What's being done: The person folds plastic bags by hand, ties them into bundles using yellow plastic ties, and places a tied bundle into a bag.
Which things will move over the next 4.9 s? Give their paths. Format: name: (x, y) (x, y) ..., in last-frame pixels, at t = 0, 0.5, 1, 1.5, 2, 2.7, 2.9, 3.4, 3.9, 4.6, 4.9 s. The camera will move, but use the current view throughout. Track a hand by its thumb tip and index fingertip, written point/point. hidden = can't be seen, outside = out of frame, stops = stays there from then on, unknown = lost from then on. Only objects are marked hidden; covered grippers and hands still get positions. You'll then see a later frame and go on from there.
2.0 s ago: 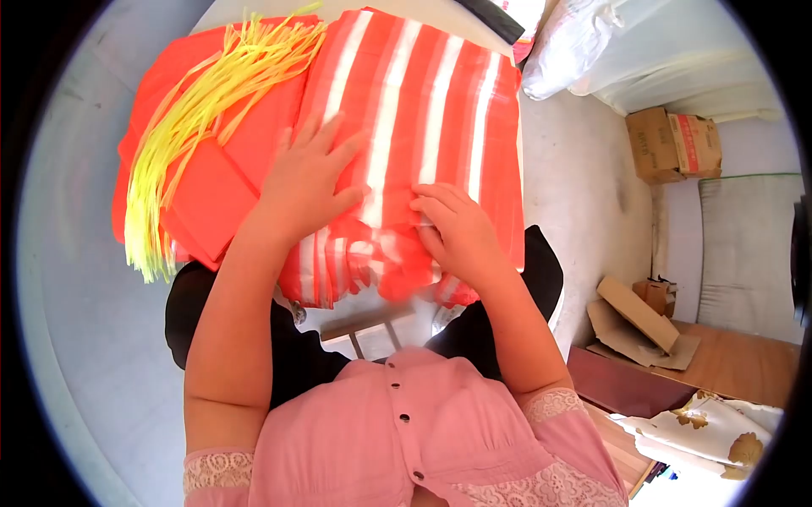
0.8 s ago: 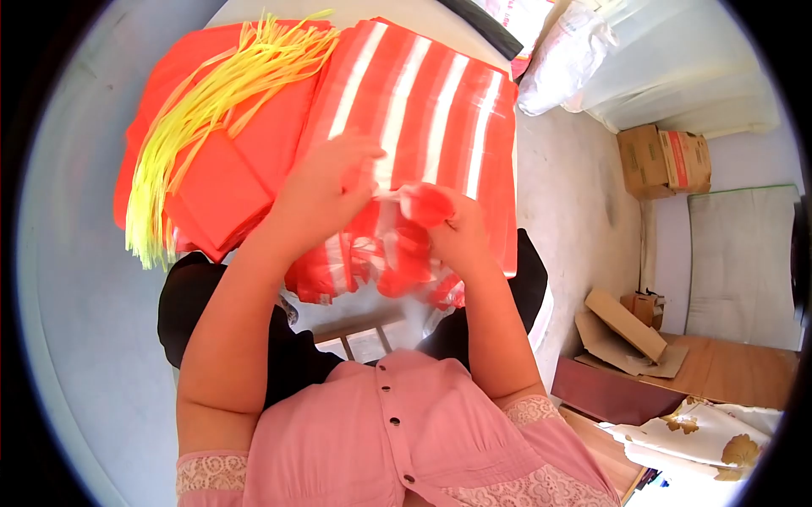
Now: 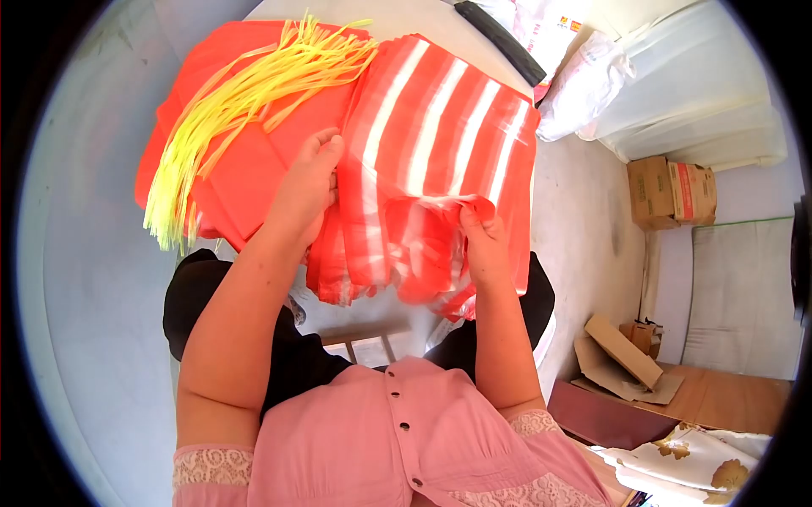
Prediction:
red and white striped plastic bags: (431, 150) (415, 174) (409, 178) (418, 170) (438, 159) (444, 157) (445, 158) (453, 168) (454, 165) (455, 167) (457, 174)
left hand: (337, 136)/(341, 132) (326, 227)/(322, 173) (320, 235)/(324, 187) (327, 183)/(339, 198) (356, 189)/(337, 186) (395, 226)/(414, 213) (399, 234)/(424, 222) (391, 239)/(428, 228) (412, 233)/(427, 214) (410, 235)/(431, 219) (406, 248)/(436, 232)
right hand: (460, 207)/(447, 206) (413, 262)/(412, 224) (315, 293)/(290, 287) (380, 236)/(377, 204) (436, 215)/(437, 202) (433, 222)/(436, 209) (435, 223)/(438, 210) (438, 262)/(433, 249) (516, 231)/(513, 217) (481, 291)/(500, 256) (480, 321)/(499, 284)

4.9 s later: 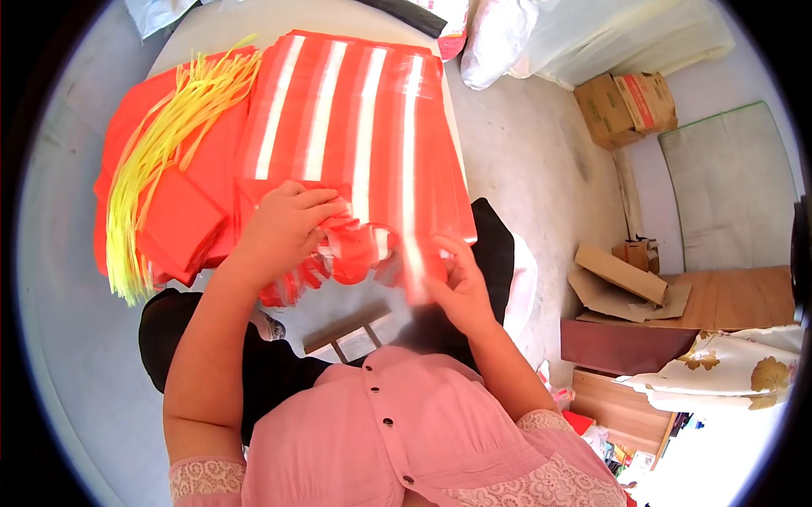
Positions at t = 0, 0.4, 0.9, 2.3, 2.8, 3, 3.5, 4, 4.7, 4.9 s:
red and white striped plastic bags: (345, 142) (336, 133) (336, 120) stops
left hand: (318, 230)/(341, 205) (313, 239)/(341, 212) (309, 244)/(338, 222) (319, 242)/(335, 219) (320, 234)/(328, 220) (314, 230)/(327, 217) (326, 212)/(317, 203) (321, 191)/(316, 176) (311, 224)/(322, 194) (310, 222)/(323, 189)
right hand: (424, 281)/(430, 237) (379, 198)/(364, 173) (366, 200)/(349, 180) (339, 193)/(334, 169) (336, 197)/(333, 169) (337, 200)/(333, 182) (354, 195)/(333, 184) (348, 226)/(336, 203) (350, 223)/(345, 205) (349, 225)/(344, 201)

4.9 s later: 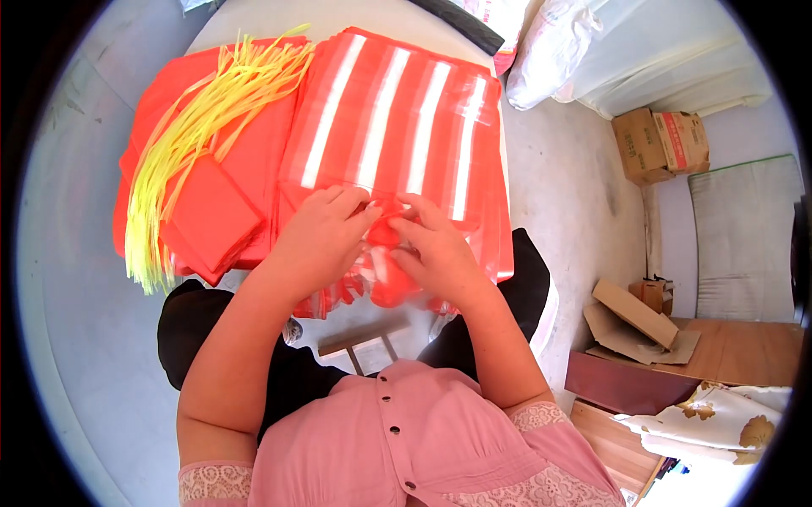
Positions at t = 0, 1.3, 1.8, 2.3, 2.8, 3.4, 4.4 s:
red and white striped plastic bags: (397, 137) (398, 132) (397, 166) (395, 164) (400, 170) (400, 168) (411, 194)
left hand: (358, 243)/(376, 212) (329, 210)/(344, 189) (326, 234)/(316, 223) (318, 209)/(307, 204) (302, 213)/(295, 208) (289, 236)/(306, 204) (300, 192)/(302, 199)
right hand: (397, 251)/(395, 227) (410, 222)/(400, 201) (433, 228)/(425, 212) (457, 212)/(459, 188) (480, 234)/(473, 233) (482, 250)/(470, 219) (502, 210)/(499, 192)

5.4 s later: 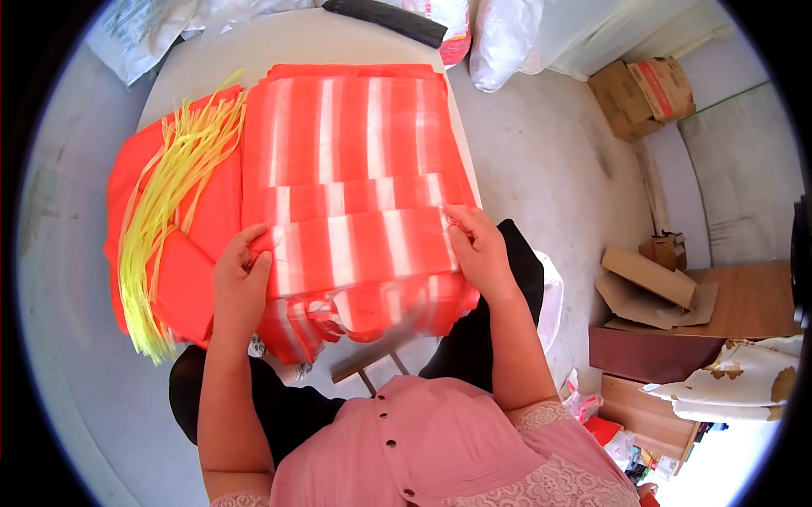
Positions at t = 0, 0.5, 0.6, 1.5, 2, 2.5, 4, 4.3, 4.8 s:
red and white striped plastic bags: (360, 233) (360, 235) (357, 236) (345, 233) (336, 235) (350, 230) (316, 225) (321, 216) (311, 213)
left hand: (265, 253)/(261, 230) (266, 249)/(258, 226) (296, 258)/(293, 223) (272, 280)/(290, 243) (299, 255)/(298, 200) (295, 251)/(312, 216) (295, 274)/(299, 224) (292, 269)/(305, 228) (290, 269)/(303, 229)
right hand: (453, 228)/(446, 211) (433, 242)/(440, 203) (386, 280)/(377, 227) (414, 267)/(393, 229) (383, 244)/(368, 195) (415, 241)/(387, 211) (336, 247)/(337, 235) (382, 162)/(383, 137) (333, 193)/(306, 164)

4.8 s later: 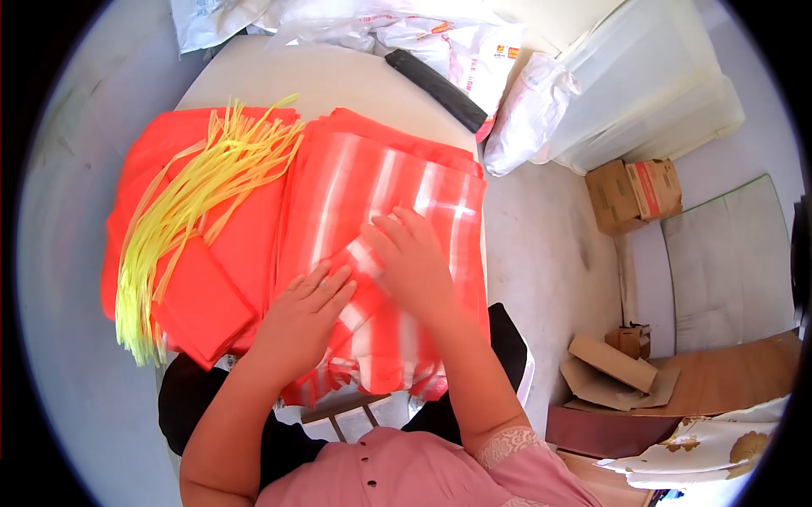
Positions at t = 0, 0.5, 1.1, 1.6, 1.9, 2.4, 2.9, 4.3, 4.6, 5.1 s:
red and white striped plastic bags: (362, 273) (361, 277) (359, 277) (358, 279) (378, 264) (360, 279) (360, 279) (329, 279) (325, 294) (329, 308)
left hand: (326, 317)/(349, 285) (325, 315)/(349, 285) (324, 318)/(348, 289) (322, 323)/(349, 289) (335, 328)/(349, 293) (327, 318)/(348, 288) (322, 319)/(342, 291) (297, 317)/(287, 280) (308, 330)/(288, 275) (289, 328)/(271, 279)
right hand: (385, 259)/(371, 227) (396, 259)/(389, 241) (410, 246)/(400, 230) (412, 259)/(401, 235) (308, 332)/(304, 275) (352, 307)/(359, 245) (386, 266)/(407, 218) (317, 285)/(375, 216) (314, 291)/(380, 229) (316, 312)/(379, 248)

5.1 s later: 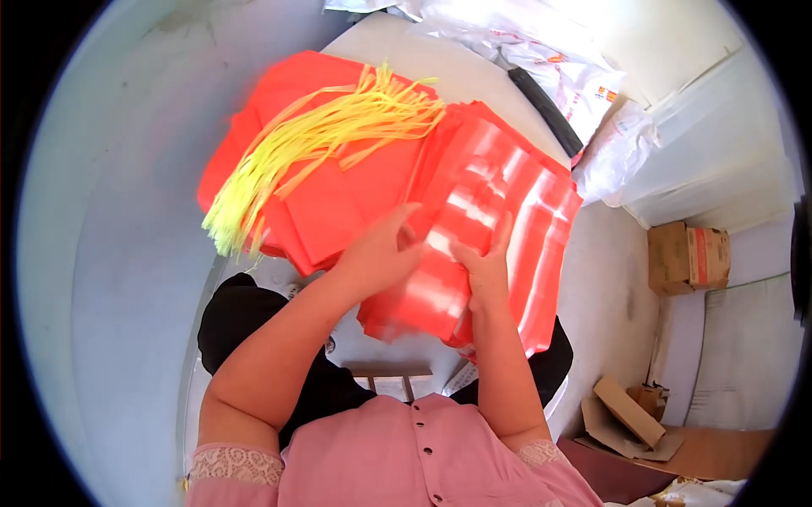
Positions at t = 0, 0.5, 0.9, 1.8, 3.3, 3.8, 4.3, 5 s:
yellow plastic tie: hidden hidden (445, 185) (488, 253) (489, 268) (506, 276) (481, 206) (444, 215)
left hand: (418, 252)/(410, 209) (319, 213)/(304, 189) (416, 241)/(426, 272) (438, 247)/(441, 196) (422, 250)/(415, 220) (423, 254)/(411, 226) (438, 267)/(411, 252) (436, 264)/(416, 248)
right hand: (451, 243)/(504, 214) (466, 246)/(506, 220) (469, 242)/(498, 224) (494, 268)/(500, 246) (511, 288)/(510, 297) (512, 274)/(494, 279) (494, 229)/(474, 224) (455, 248)/(450, 232)

